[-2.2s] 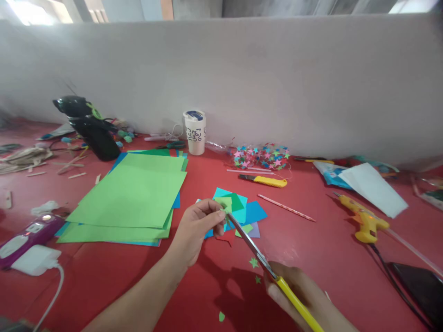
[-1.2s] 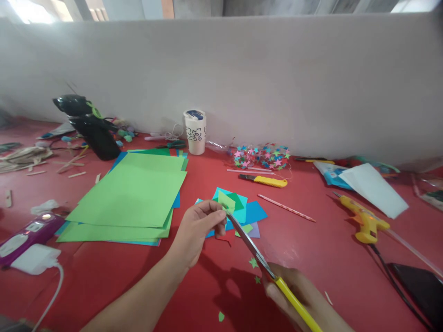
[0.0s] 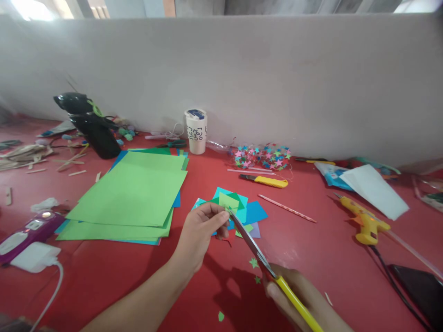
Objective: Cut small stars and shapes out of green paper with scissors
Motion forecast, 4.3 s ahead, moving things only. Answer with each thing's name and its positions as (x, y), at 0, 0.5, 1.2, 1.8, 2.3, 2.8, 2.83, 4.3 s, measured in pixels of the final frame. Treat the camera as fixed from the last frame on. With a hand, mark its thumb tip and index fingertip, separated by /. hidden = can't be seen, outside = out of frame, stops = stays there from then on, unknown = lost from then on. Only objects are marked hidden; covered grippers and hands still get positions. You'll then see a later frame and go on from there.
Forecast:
light green paper piece with star cutouts: (228, 201) (228, 201) (227, 201) (227, 201) (226, 205) (229, 207) (230, 208) (236, 213)
right hand: (264, 280)/(280, 296) (262, 279)/(281, 299) (266, 278)/(281, 296) (266, 279)/(281, 297) (271, 279)/(281, 299) (273, 283)/(282, 299) (274, 283)/(281, 299) (265, 287)/(274, 306)

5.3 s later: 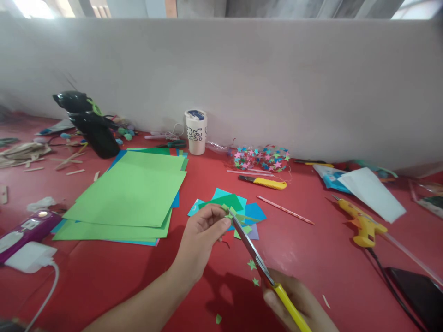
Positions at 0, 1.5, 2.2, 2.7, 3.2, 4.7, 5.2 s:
yellow-handled scissors: hidden (316, 225) (300, 226) (295, 235) (301, 249) (282, 282) (282, 282)
light green paper piece with star cutouts: (239, 217) (279, 221) (270, 239) (259, 229) (259, 226) (239, 203) (239, 203)
small green paper star: (231, 213) (251, 262) stops
left hand: (229, 218)/(227, 223) (250, 258)/(252, 266) (265, 244)/(262, 241) (261, 245)/(254, 233) (262, 244)/(256, 239) (236, 219)/(236, 221) (236, 219)/(236, 220)

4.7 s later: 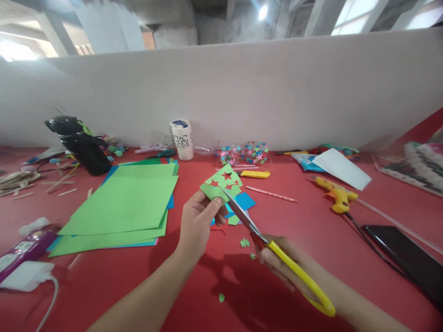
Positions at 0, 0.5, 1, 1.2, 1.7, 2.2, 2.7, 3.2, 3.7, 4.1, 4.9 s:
right hand: (260, 247)/(271, 264) (261, 249)/(273, 265) (262, 249)/(270, 266) (261, 248)/(270, 265) (261, 248)/(273, 260) (264, 249)/(269, 265) (264, 251)/(268, 266) (259, 249)/(269, 268) (257, 248)/(264, 269) (256, 249)/(262, 272) (250, 247)/(264, 264)

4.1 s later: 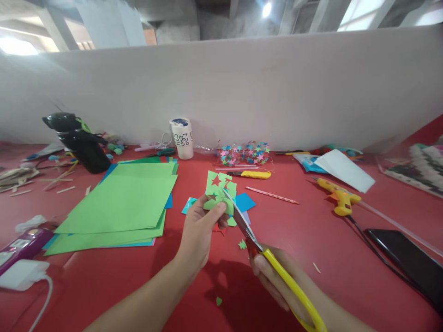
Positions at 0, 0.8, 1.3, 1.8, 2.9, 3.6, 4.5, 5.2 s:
yellow-handled scissors: (262, 251) (263, 250) (264, 246) stops
light green paper piece with star cutouts: (220, 192) (221, 189) (228, 185) (227, 186) (228, 192) (227, 191) (225, 186) (225, 185)
left hand: (226, 202)/(224, 205) (224, 200)/(222, 205) (222, 196)/(218, 205) stops
right hand: (255, 252)/(260, 276) (249, 250)/(263, 267) (249, 247)/(266, 262) (256, 252)/(263, 268) (255, 246)/(267, 267) (255, 247)/(272, 267) (256, 245)/(269, 266) (254, 248)/(272, 268)

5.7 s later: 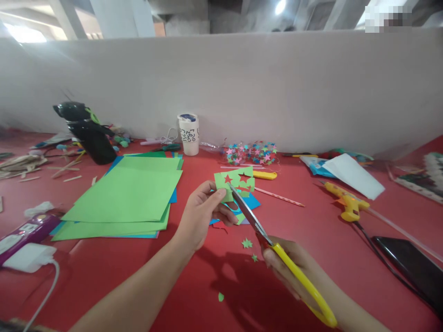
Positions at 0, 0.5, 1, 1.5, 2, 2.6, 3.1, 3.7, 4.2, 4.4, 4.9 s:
left hand: (229, 189)/(225, 196) (226, 190)/(220, 196) (225, 191)/(220, 197) (222, 187)/(217, 191) (224, 189)/(221, 193) (225, 191)/(223, 196) stops

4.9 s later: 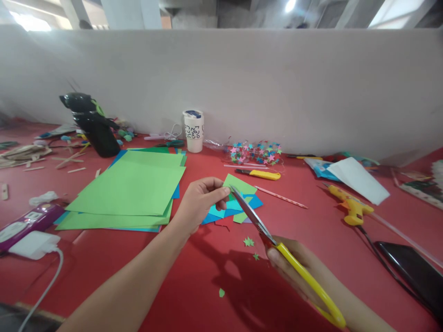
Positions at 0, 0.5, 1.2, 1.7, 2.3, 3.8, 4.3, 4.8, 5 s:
right hand: (265, 245)/(280, 264) (266, 245)/(276, 263) (273, 247)/(277, 268) (274, 252)/(277, 267) (267, 246)/(275, 268) (256, 245)/(274, 262) (264, 246)/(277, 264) (258, 243)/(275, 262) (255, 246)/(273, 261)

